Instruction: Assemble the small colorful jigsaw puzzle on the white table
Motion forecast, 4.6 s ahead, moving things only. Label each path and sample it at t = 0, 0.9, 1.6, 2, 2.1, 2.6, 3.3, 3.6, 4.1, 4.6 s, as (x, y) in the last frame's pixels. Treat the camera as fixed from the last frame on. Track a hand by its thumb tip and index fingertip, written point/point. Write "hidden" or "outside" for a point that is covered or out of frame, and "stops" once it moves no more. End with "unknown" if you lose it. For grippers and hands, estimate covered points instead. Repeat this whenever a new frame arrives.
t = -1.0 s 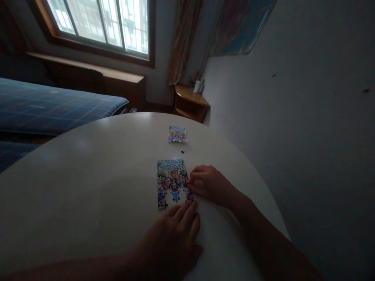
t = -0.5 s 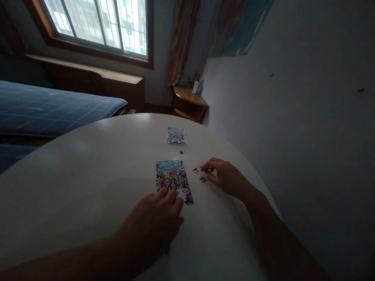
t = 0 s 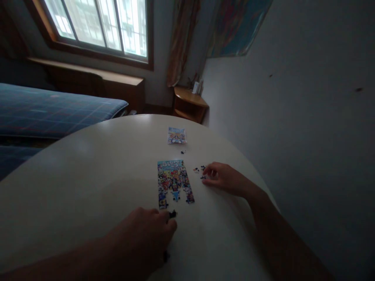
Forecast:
dark jigsaw edge piece: (173, 214) (173, 214) (174, 213) (177, 201) stops
multicolored jigsaw piece: (166, 256) hidden (162, 169) hidden hidden hidden (167, 177) (167, 173) (175, 178) (175, 178)
left hand: (158, 253)/(169, 238) (161, 211)/(164, 217) (159, 173)/(165, 170) (162, 177)/(168, 176) (162, 177)/(168, 176) (162, 176)/(169, 176) (164, 176)/(165, 176) (164, 172)/(167, 173) (175, 180)/(173, 182) (174, 182)/(173, 186)
right hand: (204, 181)/(204, 176) (193, 188)/(195, 186) (179, 216)/(177, 212) (180, 204)/(178, 202) (180, 203)/(177, 200) (179, 204)/(176, 203) (180, 205)/(178, 207) (177, 201)/(178, 200) (178, 181)/(178, 182) (179, 179)/(176, 179)

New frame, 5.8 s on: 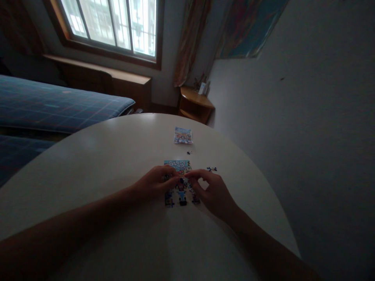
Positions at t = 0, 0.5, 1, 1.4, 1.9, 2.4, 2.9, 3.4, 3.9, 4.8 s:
multicolored jigsaw piece: (183, 176) (183, 176) (184, 177) (188, 192) stops
left hand: (181, 178)/(179, 184) (181, 183)/(179, 186) (180, 184)/(183, 183) (178, 199)/(187, 181) (179, 200)/(187, 181) (179, 200)/(188, 181) (179, 200)/(187, 181) (180, 200)/(187, 181) (180, 200)/(188, 181) (180, 199)/(190, 202)
right hand: (191, 180)/(184, 177) (189, 179)/(185, 177) (190, 179)/(183, 178) (189, 193)/(189, 194) (188, 193)/(187, 195) (189, 193)/(186, 196) (191, 197)/(191, 194) (191, 199)/(188, 197) (197, 200)/(190, 200) (200, 197)/(197, 199)

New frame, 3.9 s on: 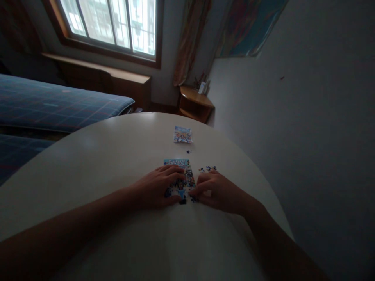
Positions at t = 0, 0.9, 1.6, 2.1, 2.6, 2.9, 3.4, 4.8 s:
blue and white jigsaw piece: (189, 151) (189, 151) (189, 151) (188, 153) (184, 176) (177, 193) stops
left hand: (179, 199)/(187, 180) (179, 198)/(189, 201) (178, 192)/(188, 188) (170, 173)/(175, 171) (171, 174)/(176, 169) (173, 179)/(179, 175) (171, 189)/(183, 179) (169, 205)/(187, 181)
right hand: (196, 198)/(189, 199) (199, 196)/(197, 198) (198, 160)/(195, 158) (190, 154)/(189, 154) (185, 174)/(184, 175) (179, 195)/(176, 196) (179, 197)/(175, 197) (180, 197)/(178, 198)

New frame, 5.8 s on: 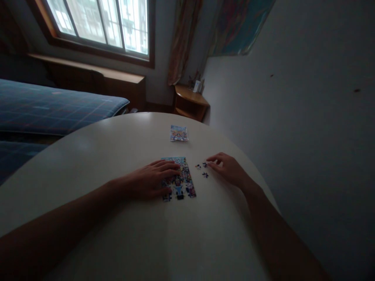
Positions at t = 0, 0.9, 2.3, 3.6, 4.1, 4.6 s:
pale patterned jigsaw piece: (198, 166) (198, 166) (193, 174) (187, 188) (184, 188) (176, 194)
right hand: (209, 163)/(206, 162) (201, 171)/(200, 167) (190, 177)/(192, 173) (189, 193)/(185, 194) (187, 193)/(183, 193) (178, 196)/(175, 196)

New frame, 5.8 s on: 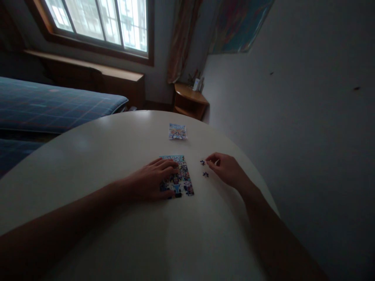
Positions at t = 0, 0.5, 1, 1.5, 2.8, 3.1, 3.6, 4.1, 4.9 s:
pale patterned jigsaw piece: (209, 162) (209, 162) (208, 162) (206, 166) (187, 188) (183, 192) stops
right hand: (208, 162)/(206, 162) (214, 160)/(212, 159) (210, 164)/(208, 162) (207, 167)/(207, 167) (190, 191)/(188, 189) (187, 195)/(184, 193) (186, 192)/(182, 191) (185, 193)/(183, 196) (207, 175)/(206, 171)

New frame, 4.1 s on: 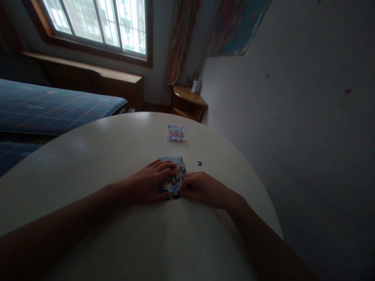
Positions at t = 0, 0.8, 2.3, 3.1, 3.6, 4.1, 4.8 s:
dark blue patterned jigsaw piece: hidden (203, 175) (170, 180) (168, 181) (168, 181) hidden hidden
left hand: (170, 195)/(179, 175) (169, 192)/(179, 175) (167, 179)/(176, 175) stops
right hand: (183, 195)/(181, 197) (205, 176)/(204, 172) (172, 181)/(168, 184) (170, 182)/(166, 183) (173, 182)/(168, 183) (188, 178)/(179, 179) (185, 184)/(182, 182)

